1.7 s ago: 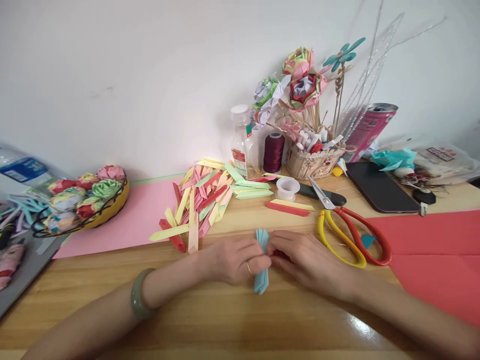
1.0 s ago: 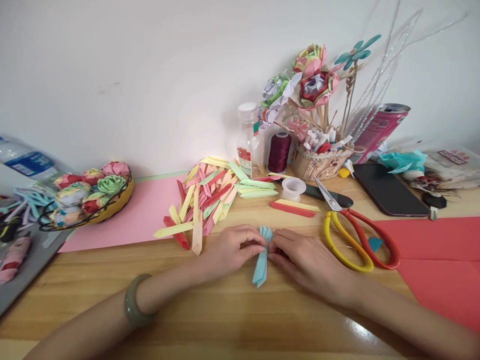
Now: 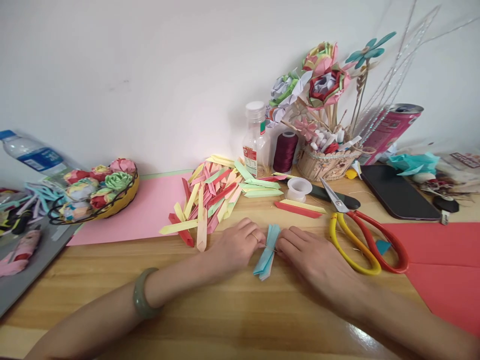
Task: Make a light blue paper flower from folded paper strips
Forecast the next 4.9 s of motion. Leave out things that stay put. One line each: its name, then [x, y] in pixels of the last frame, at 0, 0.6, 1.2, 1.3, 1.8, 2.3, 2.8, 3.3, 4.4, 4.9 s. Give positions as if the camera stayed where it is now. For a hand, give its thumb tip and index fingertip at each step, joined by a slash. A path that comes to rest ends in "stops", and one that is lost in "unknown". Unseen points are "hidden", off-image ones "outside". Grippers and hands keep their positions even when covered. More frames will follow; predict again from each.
bundle of light blue folded paper strips: [269, 251] [272, 250] [273, 257] [273, 257] [277, 257] [280, 255] [280, 251] [279, 250] [276, 248] [274, 247]
left hand: [262, 243]/[259, 248] [264, 241]/[258, 243] [265, 251]/[258, 256] [263, 251]/[258, 256] [276, 256]/[268, 245] [284, 261]/[273, 256] [282, 269]/[271, 251] [273, 254]/[266, 254] [263, 252]/[270, 254] [268, 248]/[264, 257]
right hand: [282, 252]/[278, 258] [284, 252]/[280, 254] [288, 257]/[283, 268] [290, 257]/[288, 269] [287, 257]/[289, 263] [293, 255]/[284, 256] [291, 256]/[286, 261] [294, 248]/[282, 246] [303, 247]/[280, 242] [281, 250]/[278, 250]

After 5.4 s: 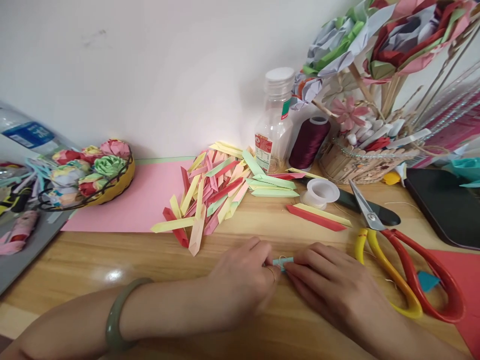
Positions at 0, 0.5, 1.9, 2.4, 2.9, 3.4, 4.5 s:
bundle of light blue folded paper strips: [281, 263] [290, 267] [291, 271] [291, 275] [290, 287] [294, 284] [299, 288]
left hand: [273, 271]/[267, 282] [283, 278]/[285, 294] [292, 268]/[285, 269] [285, 258]/[284, 265] [287, 276]/[279, 281] [290, 273]/[284, 278] [309, 280]/[298, 284]
right hand: [292, 271]/[287, 276] [299, 277]/[292, 279] [302, 266]/[299, 276] [301, 274]/[297, 283] [305, 292]/[290, 295] [310, 290]/[290, 286] [301, 277]/[301, 291]

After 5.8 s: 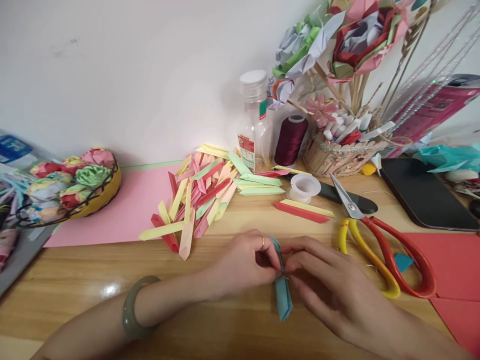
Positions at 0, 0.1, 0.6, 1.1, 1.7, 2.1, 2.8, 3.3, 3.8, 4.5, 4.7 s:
bundle of light blue folded paper strips: [281, 277] [281, 279] [280, 254] [279, 263] [275, 269] [274, 267] [273, 264] [272, 261] [272, 263] [271, 268] [271, 268]
left hand: [279, 274]/[277, 272] [277, 274]/[277, 276] [278, 289]/[273, 291] [277, 297]/[271, 302] [276, 269]/[282, 274] [274, 259]/[272, 264] [266, 251]/[267, 264] [264, 247]/[266, 262] [275, 262]/[271, 269] [280, 266]/[276, 266] [279, 266]/[280, 268]
right hand: [295, 277]/[286, 280] [294, 271]/[282, 272] [290, 263]/[273, 266] [292, 270]/[279, 264] [288, 267]/[288, 280] [287, 269]/[287, 281] [289, 278]/[268, 278] [293, 278]/[282, 273] [290, 269]/[279, 268] [293, 265]/[287, 273] [295, 267]/[290, 276]

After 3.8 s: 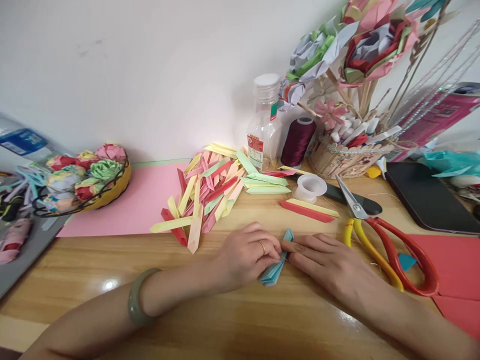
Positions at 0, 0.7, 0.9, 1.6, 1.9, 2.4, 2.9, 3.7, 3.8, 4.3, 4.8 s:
left hand: [283, 257]/[278, 264] [287, 262]/[283, 262] [285, 262]/[287, 264] [284, 261]/[288, 264] [286, 261]/[287, 263] [285, 261]/[285, 266] [280, 258]/[277, 263] [277, 256]/[278, 263] [275, 257]/[276, 267] [274, 260]/[270, 276] [270, 260]/[268, 275]
right hand: [297, 264]/[286, 264] [300, 261]/[294, 269] [302, 263]/[297, 271] [295, 260]/[291, 267] [299, 262]/[288, 255] [292, 256]/[287, 259] [295, 263]/[290, 268] [291, 254]/[281, 261] [289, 254]/[279, 260] [284, 252]/[278, 261] [286, 255]/[273, 258]

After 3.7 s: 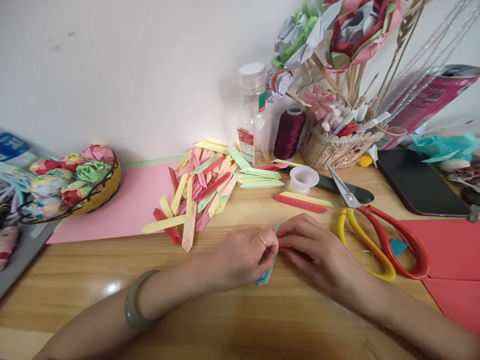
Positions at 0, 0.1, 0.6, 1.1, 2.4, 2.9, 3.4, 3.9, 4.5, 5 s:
bundle of light blue folded paper strips: [271, 256] [274, 242] [274, 245] [275, 248] [257, 239] [275, 236] [280, 244] [282, 250] [279, 247] [271, 232]
left hand: [270, 249]/[272, 255] [268, 250]/[270, 260] [267, 253]/[265, 269] [263, 253]/[262, 268] [252, 237]/[255, 241] [274, 247]/[273, 230] [277, 251]/[277, 240] [275, 260]/[267, 244] [270, 251]/[272, 241] [264, 234]/[266, 226]
right hand: [284, 246]/[275, 253] [283, 246]/[273, 253] [278, 245]/[272, 254] [280, 248]/[267, 251] [295, 257]/[288, 266] [291, 242]/[274, 230] [297, 255]/[276, 232] [286, 260]/[295, 263] [287, 257]/[284, 251] [292, 241]/[275, 228]

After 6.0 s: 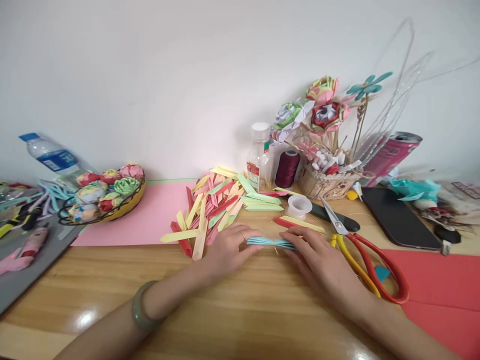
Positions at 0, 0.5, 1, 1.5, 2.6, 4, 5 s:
bundle of light blue folded paper strips: [274, 242] [282, 233] [288, 206] [280, 202] [282, 211] stops
left hand: [261, 246]/[264, 236] [264, 237]/[268, 229] [294, 222]/[294, 212] [297, 213]/[282, 207] [301, 222]/[280, 214] [300, 227]/[277, 217] unknown
right hand: [290, 250]/[280, 236] [300, 237]/[288, 233] [300, 199]/[288, 180] [283, 221]/[286, 174] [291, 212]/[289, 199] [291, 215]/[294, 224] [300, 211]/[297, 219]

